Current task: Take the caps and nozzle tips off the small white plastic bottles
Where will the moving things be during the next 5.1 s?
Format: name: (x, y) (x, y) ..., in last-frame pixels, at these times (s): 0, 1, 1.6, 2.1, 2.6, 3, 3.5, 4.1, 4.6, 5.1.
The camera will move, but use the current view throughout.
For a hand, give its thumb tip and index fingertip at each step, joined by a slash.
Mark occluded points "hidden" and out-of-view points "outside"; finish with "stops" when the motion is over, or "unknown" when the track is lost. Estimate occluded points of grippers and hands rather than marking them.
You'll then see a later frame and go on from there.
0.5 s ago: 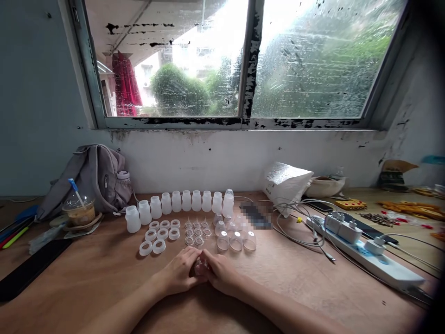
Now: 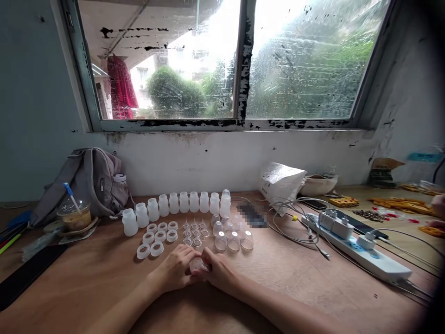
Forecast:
white plastic bottle: (225, 208) (225, 208) (225, 208) (225, 208) (225, 208) (224, 207) (229, 202) (190, 253) (187, 263) (190, 273)
white screw ring: (197, 266) (175, 250) (170, 247) (171, 245) hidden hidden hidden hidden (170, 246) (170, 246)
white screw ring: (226, 198) (226, 198) (226, 198) (226, 198) (226, 198) (225, 197) (231, 193) (205, 251) (204, 255) (210, 260)
clear nozzle tip: (198, 264) (206, 248) (208, 244) (207, 243) stops
clear dome cap: (227, 194) (227, 194) (227, 194) (227, 194) (227, 194) (225, 193) (233, 190) (214, 254) (214, 252) (219, 256)
left hand: (201, 276)/(203, 261) (180, 254)/(181, 243) (173, 247)/(178, 238) (175, 245)/(179, 239) (175, 244)/(180, 240) (176, 244)/(181, 239) (180, 249)/(187, 248) (189, 260)/(192, 242) (189, 262)/(197, 258) (191, 257)/(205, 276)
right hand: (195, 272)/(205, 266) (210, 253)/(206, 253) (211, 253)/(208, 250) (211, 253)/(206, 248) (211, 252)/(207, 248) (222, 209)/(221, 200) (228, 195)/(232, 186) (208, 265)/(209, 246) (208, 262)/(207, 245) (216, 254)/(215, 254)

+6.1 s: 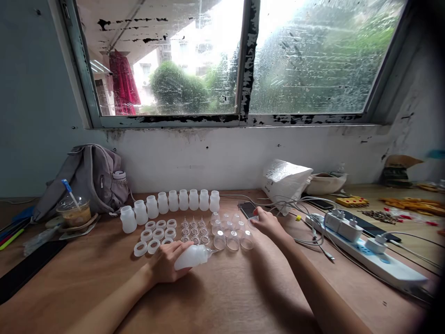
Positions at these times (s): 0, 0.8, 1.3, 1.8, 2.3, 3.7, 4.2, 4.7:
white plastic bottle: (187, 258) (188, 257) (188, 260) (182, 257) (180, 254) (227, 206) stops
white screw ring: (202, 253) (203, 253) (202, 255) (198, 246) (202, 237) (202, 265) (202, 265) (199, 269)
clear nozzle tip: (209, 252) (209, 251) (207, 247) (204, 243) (207, 234) (202, 263) (202, 263) (199, 266)
left hand: (188, 267)/(194, 243) (190, 266)/(194, 242) (190, 272)/(194, 244) (190, 261)/(191, 257) (186, 255)/(189, 255) (185, 249)/(187, 234) (187, 256)/(192, 241) (194, 276)/(201, 254)
right hand: (252, 219)/(253, 215) (224, 220)/(224, 227) (201, 257)/(201, 250) (208, 237)/(207, 242) (214, 235)/(214, 232) (225, 202)/(230, 198) (219, 198)/(223, 195) (198, 261)/(201, 263)

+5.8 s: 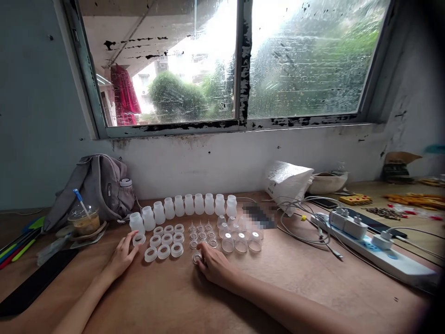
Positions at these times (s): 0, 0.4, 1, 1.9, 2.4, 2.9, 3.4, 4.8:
white screw ring: (177, 250) (177, 250) (177, 250) (179, 250) (179, 246) (196, 253) (196, 257) (203, 251)
clear nozzle tip: (197, 258) (194, 255) (194, 254) (195, 254) (196, 258) (197, 259) (196, 256) (203, 248)
left hand: (140, 243)/(139, 232) (146, 246)/(145, 238) (149, 241)/(152, 236) (187, 249)/(178, 249) (186, 247)/(183, 248) (200, 260)/(200, 246) (202, 265)/(202, 252) (196, 258)/(201, 246)
right hand: (200, 260)/(197, 251) (203, 257)/(201, 258) (207, 252)/(205, 252) (198, 257)/(196, 250) (202, 262)/(197, 255) (208, 251)/(201, 248) (208, 250)/(202, 248) (205, 248)/(207, 244)

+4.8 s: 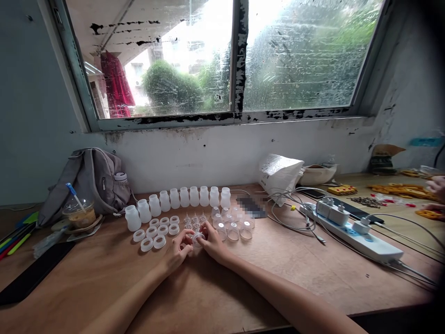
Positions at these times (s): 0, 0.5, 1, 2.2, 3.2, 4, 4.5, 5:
white plastic bottle: (133, 218) (133, 218) (133, 218) (133, 218) (131, 213) (181, 229) (180, 231) (182, 235)
white screw ring: (197, 240) (197, 242) (197, 240) (189, 239) (193, 234) (196, 226) (196, 230) (197, 232)
clear nozzle tip: (197, 238) (197, 239) (198, 238) (192, 236) (198, 230) (202, 226) (202, 229) (203, 230)
left hand: (191, 247)/(195, 236) (191, 249)/(196, 237) (195, 245)/(197, 238) (186, 236)/(191, 232) (139, 213)/(128, 210) (180, 235)/(181, 221) (182, 236)/(183, 223) (185, 242)/(186, 226)
right hand: (199, 238)/(200, 233) (200, 239)/(201, 235) (201, 240)/(200, 236) (198, 237)/(193, 231) (204, 232)/(200, 232) (207, 227)/(205, 228) (206, 226)/(209, 235) (204, 230)/(204, 229)

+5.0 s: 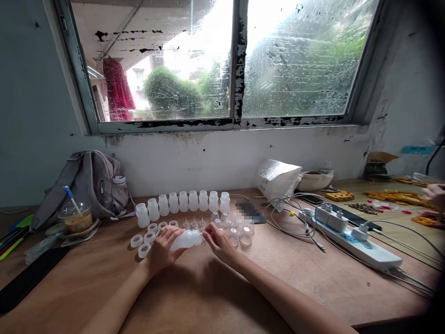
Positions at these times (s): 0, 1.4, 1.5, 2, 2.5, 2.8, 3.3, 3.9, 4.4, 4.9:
white plastic bottle: (182, 241) (182, 238) (183, 240) (184, 245) (184, 250) (186, 250) (196, 245) (130, 218) (131, 221) (133, 223)
white screw ring: (197, 238) (194, 230) (195, 233) (198, 239) (199, 244) (201, 243) (203, 229) (127, 207) (130, 211) (130, 213)
clear nozzle tip: (203, 236) (200, 226) (202, 229) (205, 236) (206, 241) (208, 240) (206, 224) (125, 203) (128, 206) (129, 207)
clear dome cap: hidden (214, 217) (211, 223) (207, 235) (207, 240) (209, 240) (206, 224) (125, 203) (128, 207) (129, 208)
left hand: (184, 248)/(186, 232) (183, 243)/(183, 230) (184, 244)/(184, 231) (186, 250)/(188, 235) (187, 251)/(189, 240) (189, 253)/(190, 241) (198, 249)/(199, 234) (136, 219)/(125, 216) (135, 217)/(119, 210) (173, 243)/(167, 248)
right hand: (204, 235)/(204, 235) (219, 216)/(216, 211) (217, 222)/(214, 217) (211, 236)/(210, 232) (207, 242)/(208, 237) (210, 242)/(209, 238) (213, 218)/(207, 214) (208, 226)/(205, 229) (206, 229)/(205, 232) (208, 237)/(206, 229)

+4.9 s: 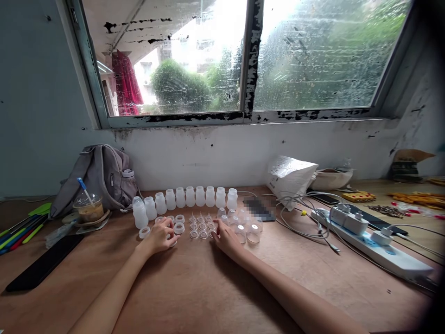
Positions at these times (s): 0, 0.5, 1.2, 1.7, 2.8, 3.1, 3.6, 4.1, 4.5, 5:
white plastic bottle: (151, 209) (151, 209) (151, 209) (151, 209) (151, 209) (151, 207) (175, 209) (199, 240) (200, 241) (197, 239)
white screw ring: (168, 238) (190, 233) (200, 251) (201, 244) (211, 241) (211, 240) (211, 237) (215, 229) (213, 226) (206, 231)
clear nozzle tip: (213, 233) (198, 251) (200, 249) (201, 239) (209, 237) (210, 237) (210, 234) (215, 226) (214, 223) (209, 227)
left hand: (179, 236)/(173, 241) (188, 240)/(190, 234) (204, 261)/(204, 242) (197, 235)/(198, 234) (185, 228)/(187, 221) (155, 204)/(150, 198) (179, 211)/(179, 209) (198, 238)/(196, 234) (207, 245)/(201, 228) (199, 245)/(199, 228)
right hand: (214, 232)/(212, 224) (204, 251)/(197, 246) (213, 242)/(204, 236) (206, 245)/(206, 243) (214, 242)/(207, 231) (218, 244)/(203, 232) (217, 242)/(207, 235) (219, 234)/(214, 226) (212, 227)/(211, 221) (213, 225)/(208, 218)

